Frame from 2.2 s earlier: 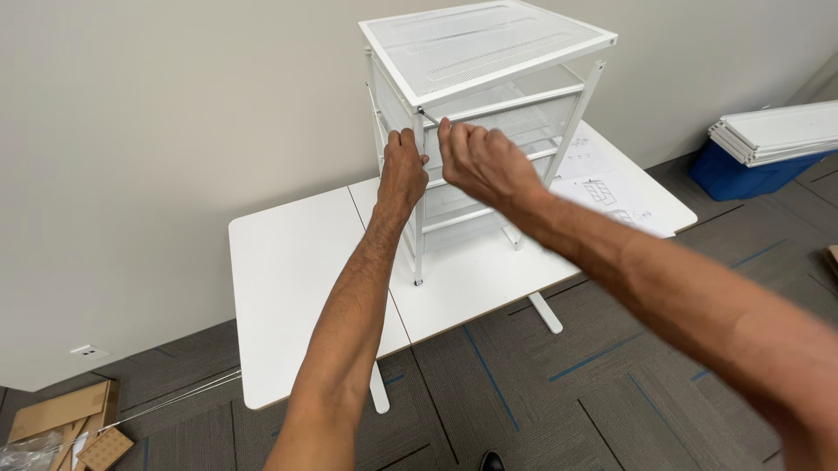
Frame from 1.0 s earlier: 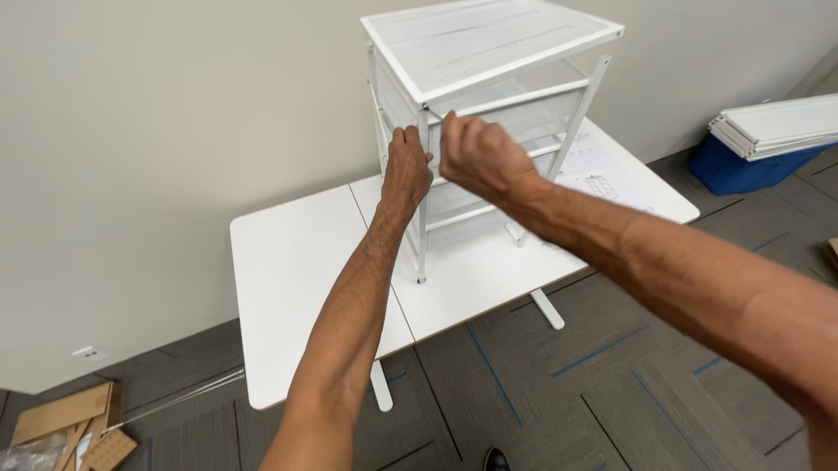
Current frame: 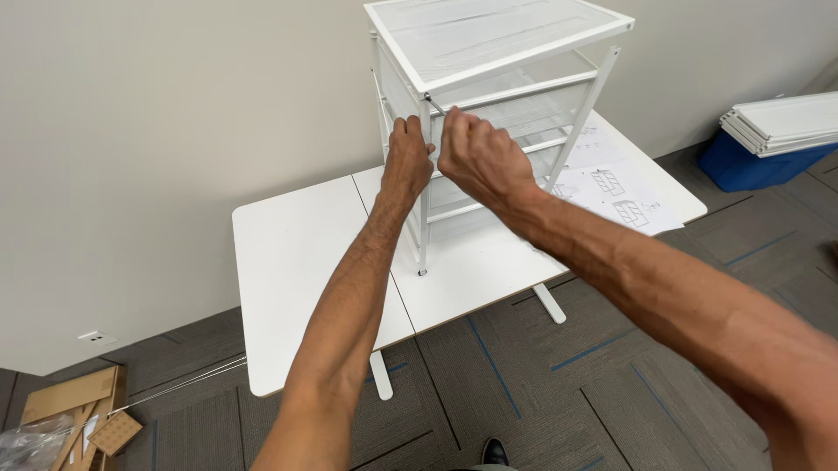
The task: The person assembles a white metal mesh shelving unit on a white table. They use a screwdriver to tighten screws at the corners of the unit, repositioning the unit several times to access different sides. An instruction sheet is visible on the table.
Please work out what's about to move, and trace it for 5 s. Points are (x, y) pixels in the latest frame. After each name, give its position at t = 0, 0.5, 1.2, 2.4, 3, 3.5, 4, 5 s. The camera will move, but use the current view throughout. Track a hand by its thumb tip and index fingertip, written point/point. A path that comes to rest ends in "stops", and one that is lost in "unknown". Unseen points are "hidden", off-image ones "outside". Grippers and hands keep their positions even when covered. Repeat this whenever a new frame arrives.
white metal mesh shelving unit: (482, 113) (481, 112) (481, 113) (484, 118) (485, 118) (487, 106) (488, 110) (499, 127)
orange-handled screwdriver: (456, 126) (465, 124) (463, 129) (492, 287) (515, 312) (546, 201) (560, 153) (593, 153)
left hand: (428, 144)/(418, 128) (426, 145)/(415, 127) (426, 146)/(416, 129) (421, 144)/(410, 132) (413, 144)/(402, 131) (428, 162)/(406, 145) (452, 172)/(439, 163) (402, 160)/(393, 159)
right hand: (467, 134)/(456, 110) (459, 131)/(465, 123) (467, 145)/(454, 119) (490, 292)/(490, 288) (514, 312)/(513, 310) (532, 195)/(525, 210) (546, 144)/(546, 135) (579, 145)/(573, 143)

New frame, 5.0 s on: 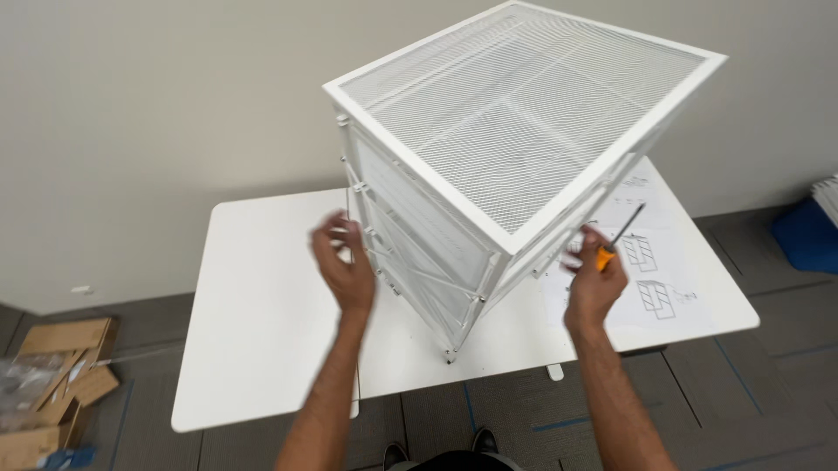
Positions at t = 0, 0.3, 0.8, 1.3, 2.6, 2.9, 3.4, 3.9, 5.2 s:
white metal mesh shelving unit: (495, 190) (484, 192) (485, 196) (486, 204) (510, 207) (507, 200) (520, 196) (536, 186) (506, 196)
orange-handled screwdriver: (608, 251) (531, 312) (521, 325) (556, 343) (651, 280) (645, 266) (650, 264) (739, 203) (654, 236)
left hand: (350, 223)/(343, 216) (351, 168)/(356, 160) (359, 170)/(374, 173) (361, 192)/(377, 188) (422, 278)/(419, 268) (431, 276)/(425, 266) (434, 259)/(398, 237) (444, 216)/(417, 191) (381, 254)/(396, 254)
right hand: (591, 237)/(585, 230) (506, 304)/(510, 281) (493, 311)/(505, 295) (531, 325)/(541, 312) (627, 271)/(622, 259) (620, 256)/(619, 244) (630, 251)/(634, 237) (731, 171)/(713, 158) (639, 221)/(625, 218)

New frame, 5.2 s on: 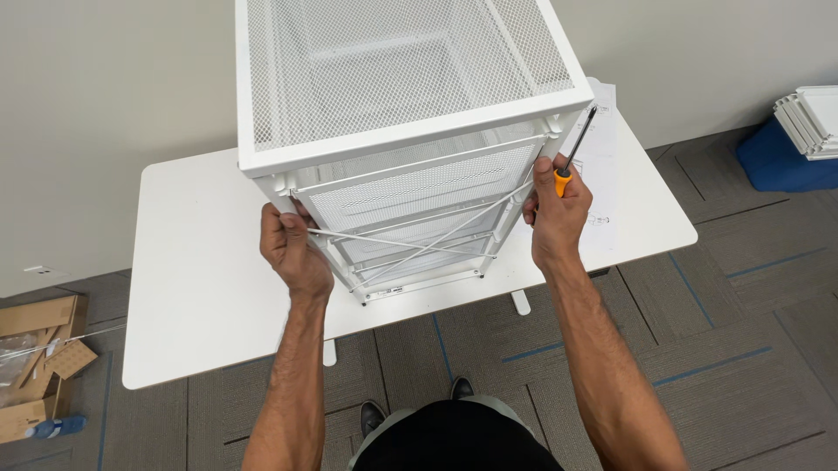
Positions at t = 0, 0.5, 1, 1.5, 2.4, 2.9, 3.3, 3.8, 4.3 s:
white metal mesh shelving unit: (416, 141) (391, 137) (419, 132) (409, 120) (412, 143) (405, 138) (401, 137) (383, 153) (387, 157)
orange-handled screwdriver: (563, 173) (545, 165) (559, 138) (588, 131) (576, 160) (581, 137) (531, 204) (449, 265) (458, 271)
left hand: (276, 215)/(298, 213) (255, 209)/(273, 207) (317, 219)/(318, 216) (378, 235)/(369, 223) (397, 256)/(384, 233) (429, 251)/(416, 234) (397, 221)/(384, 199) (268, 93)/(254, 60) (269, 97)/(269, 79)
right hand: (546, 158)/(537, 156) (524, 153)/(517, 148) (542, 123)/(538, 130) (569, 111)/(567, 125) (567, 139)/(580, 130) (568, 113)/(586, 103) (519, 179)/(521, 168) (422, 237)/(440, 246) (437, 244)/(449, 251)

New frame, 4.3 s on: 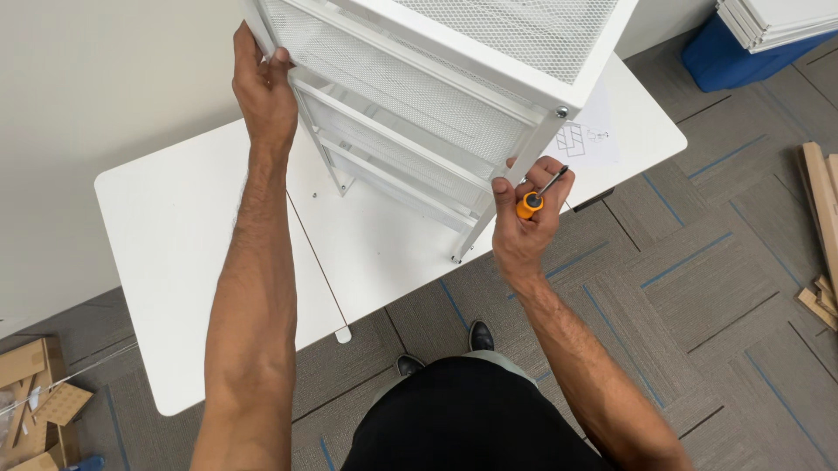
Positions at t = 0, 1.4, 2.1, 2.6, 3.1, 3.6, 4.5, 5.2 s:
white metal mesh shelving unit: (432, 94) (446, 109) (460, 95) (479, 75) (475, 62) (491, 58) (471, 99) (469, 99)
orange-handled screwdriver: (533, 201) (597, 169) (618, 110) (622, 75) (646, 77) (592, 150) (444, 222) (429, 218)
left hand: (274, 48)/(269, 24) (274, 136)/(246, 112) (317, 173)/(280, 154) (369, 175)/(326, 158) (389, 164)/(329, 158) (375, 155)/(323, 136) (367, 144)/(339, 112) (362, 141)/(339, 105)
right hand: (503, 180)/(519, 183) (565, 152)/(569, 148) (590, 99)/(587, 78) (601, 70)/(590, 52) (631, 59)/(617, 47) (570, 152)/(566, 140) (458, 254)/(443, 202) (441, 247)/(426, 195)

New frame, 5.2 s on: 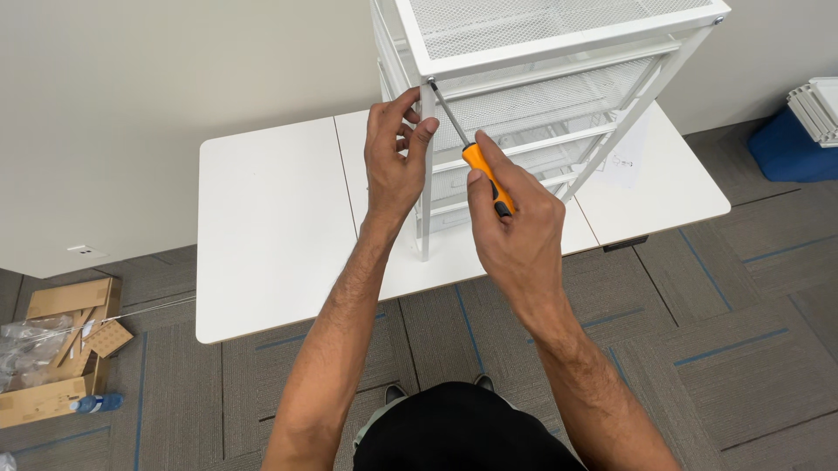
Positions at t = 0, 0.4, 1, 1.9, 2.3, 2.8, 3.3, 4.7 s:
white metal mesh shelving unit: (520, 98) (519, 93) (519, 90) (519, 93) (519, 94) (518, 90) (518, 87) (515, 74)
orange-handled screwdriver: (471, 153) (469, 150) (471, 140) (465, 140) (468, 145) (469, 142) (465, 141) (462, 138)
right hand: (476, 174)/(473, 138) (467, 184)/(485, 140) (473, 160)/(474, 135) (469, 166)/(489, 124) (487, 172)/(452, 160) (474, 170)/(486, 139) (481, 170)/(478, 146) (465, 169)/(488, 129)

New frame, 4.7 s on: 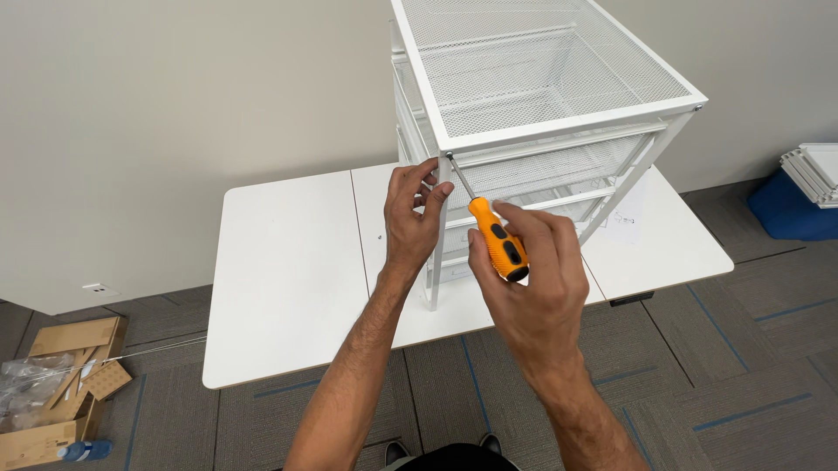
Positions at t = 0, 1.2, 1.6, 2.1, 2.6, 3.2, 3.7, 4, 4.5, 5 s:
orange-handled screwdriver: (478, 205) (484, 207) (485, 204) (485, 205) (482, 210) (487, 206) (485, 206) (486, 208) (491, 211) (494, 211)
right hand: (480, 232)/(501, 199) (493, 233)/(494, 213) (488, 229)/(501, 199) (495, 238)/(504, 204) (485, 237)/(474, 224) (514, 230)/(496, 212) (483, 240)/(498, 210) (490, 232)/(485, 217) (498, 236)/(506, 210) (501, 238)/(510, 212)

